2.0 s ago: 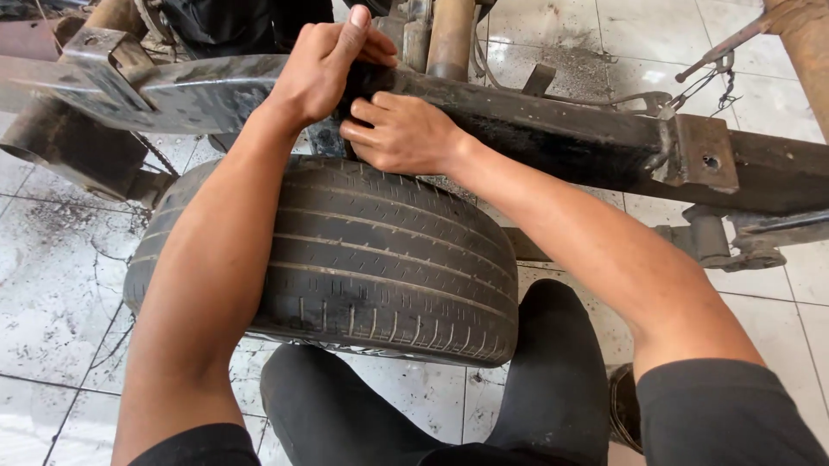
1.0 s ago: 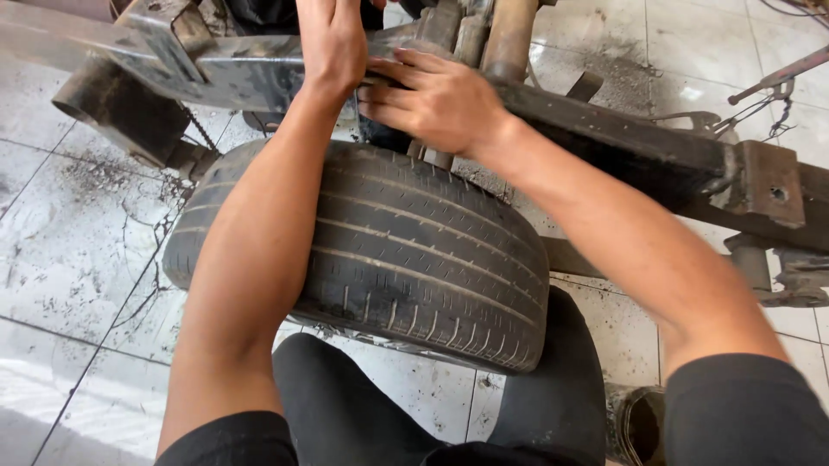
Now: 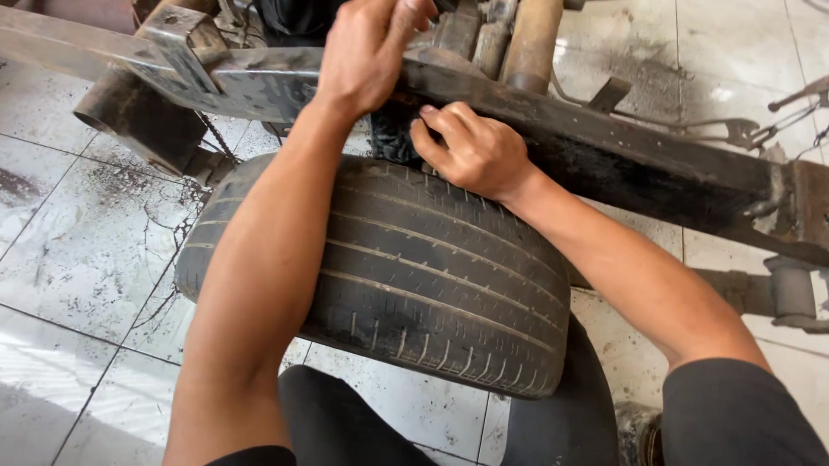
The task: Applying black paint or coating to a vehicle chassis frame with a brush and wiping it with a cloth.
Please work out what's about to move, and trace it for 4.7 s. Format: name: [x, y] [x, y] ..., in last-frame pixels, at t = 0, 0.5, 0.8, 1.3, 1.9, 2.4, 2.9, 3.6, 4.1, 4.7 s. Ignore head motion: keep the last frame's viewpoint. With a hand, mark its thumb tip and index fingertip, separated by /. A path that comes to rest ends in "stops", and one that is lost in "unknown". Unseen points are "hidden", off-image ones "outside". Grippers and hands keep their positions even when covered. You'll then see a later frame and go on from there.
small black paint-soaked cloth: [431, 132] [406, 65] [513, 140] hidden hidden hidden hidden [797, 246] outside outside
left hand: outside/[420, 17] outside/[418, 8] outside/[409, 20] outside/[428, 16] outside/[426, 23] outside/[430, 19] outside/[436, 15] outside/[438, 38] [492, 72]/[486, 65] [476, 68]/[475, 59]
right hand: [431, 127]/[422, 121] [420, 104]/[416, 95] [565, 125]/[527, 104] [489, 128]/[513, 77] [580, 149]/[612, 94] [761, 164]/[765, 135] [647, 237]/[642, 220] [777, 237]/[799, 242] outside outside

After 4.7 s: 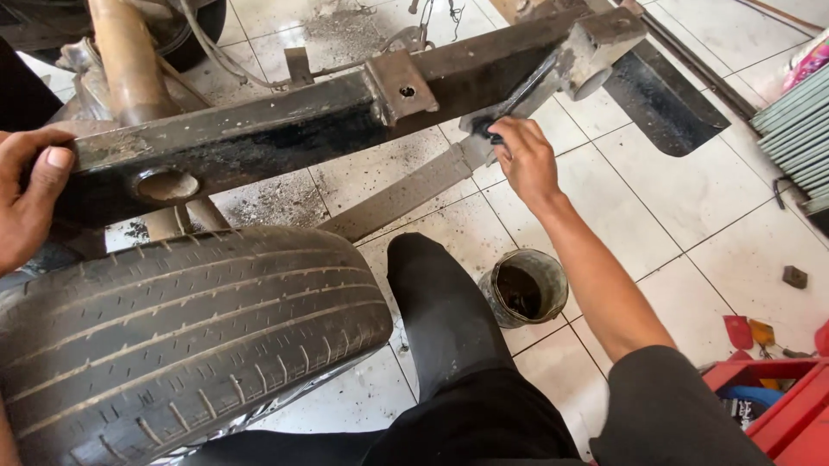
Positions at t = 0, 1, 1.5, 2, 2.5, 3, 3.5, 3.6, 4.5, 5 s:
small black paint-soaked cloth: [490, 132] [529, 151] [518, 235] [512, 282] [522, 282] [562, 190] [534, 126] [554, 121] [540, 102] [556, 100]
right hand: [510, 132]/[509, 115] [548, 162]/[536, 153] [526, 294]/[525, 289] [512, 283]/[519, 286] [532, 266]/[529, 284] [559, 197]/[570, 181] [540, 124]/[551, 107] [560, 130]/[568, 113] [540, 106]/[548, 97] [569, 94]/[576, 92]

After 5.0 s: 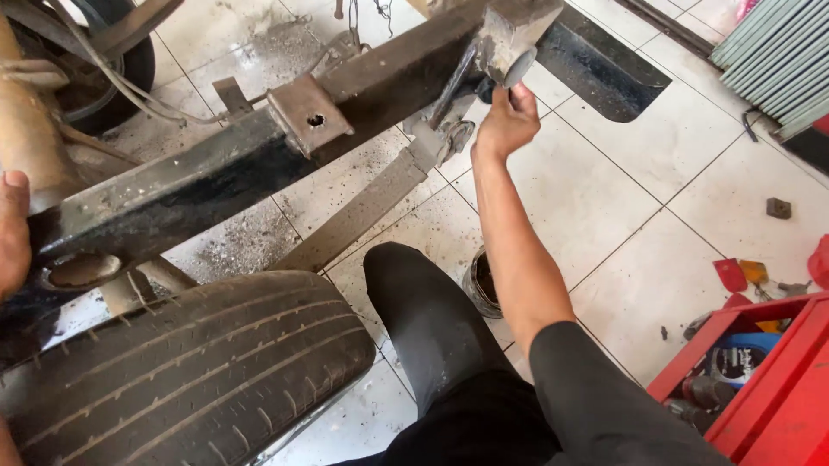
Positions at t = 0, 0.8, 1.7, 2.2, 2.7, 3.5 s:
small black paint-soaked cloth: [490, 91] [478, 105] [453, 127] [461, 125] [464, 114] [462, 126]
right hand: [501, 83]/[507, 79] [467, 107]/[474, 123] [440, 134]/[456, 115] [452, 118]/[459, 112] [450, 114]/[464, 104] [456, 126]/[452, 116]

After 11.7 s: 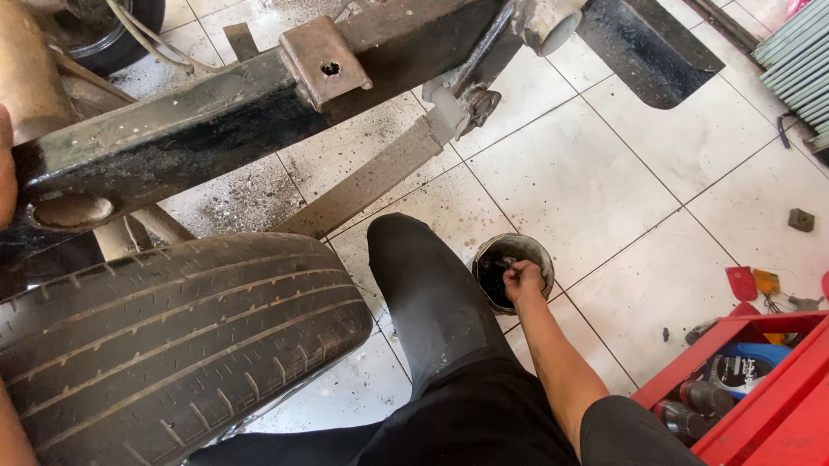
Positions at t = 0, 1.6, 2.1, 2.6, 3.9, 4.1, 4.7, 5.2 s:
small black paint-soaked cloth: [505, 265] [516, 255] [514, 267] [517, 268] hidden hidden hidden [521, 247]
right hand: [520, 258]/[519, 260] [524, 241]/[520, 237] [522, 252]/[520, 268] [507, 256]/[513, 248] [514, 272]/[514, 263] [506, 280]/[507, 273] [498, 281]/[505, 272] [520, 250]/[531, 240]

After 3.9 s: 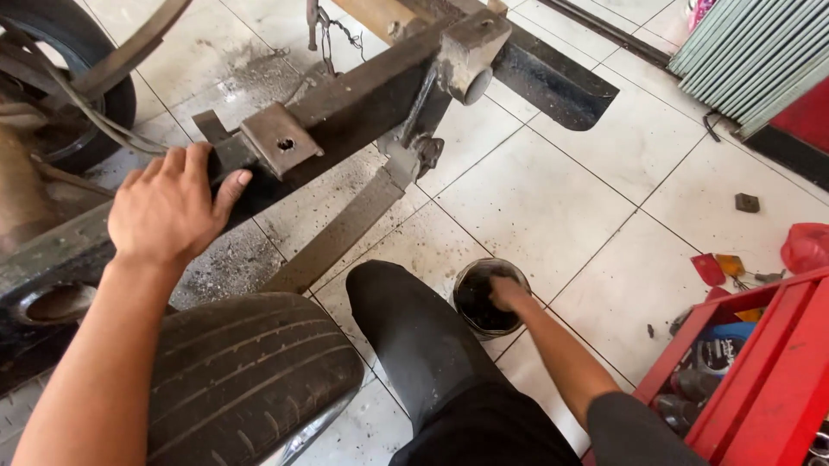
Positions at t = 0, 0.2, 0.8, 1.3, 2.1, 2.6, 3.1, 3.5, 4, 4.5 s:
small black paint-soaked cloth: hidden hidden hidden [489, 274] [501, 282] [507, 282] [499, 268] [500, 272] [493, 282] [489, 282]
right hand: [492, 297]/[492, 289] [488, 306]/[488, 300] [479, 309]/[484, 299] [489, 277]/[498, 265] [507, 257]/[496, 263] [524, 266]/[505, 261] [496, 267]/[490, 268] [496, 281]/[492, 268] [495, 264]/[491, 266] [497, 264]/[493, 280]

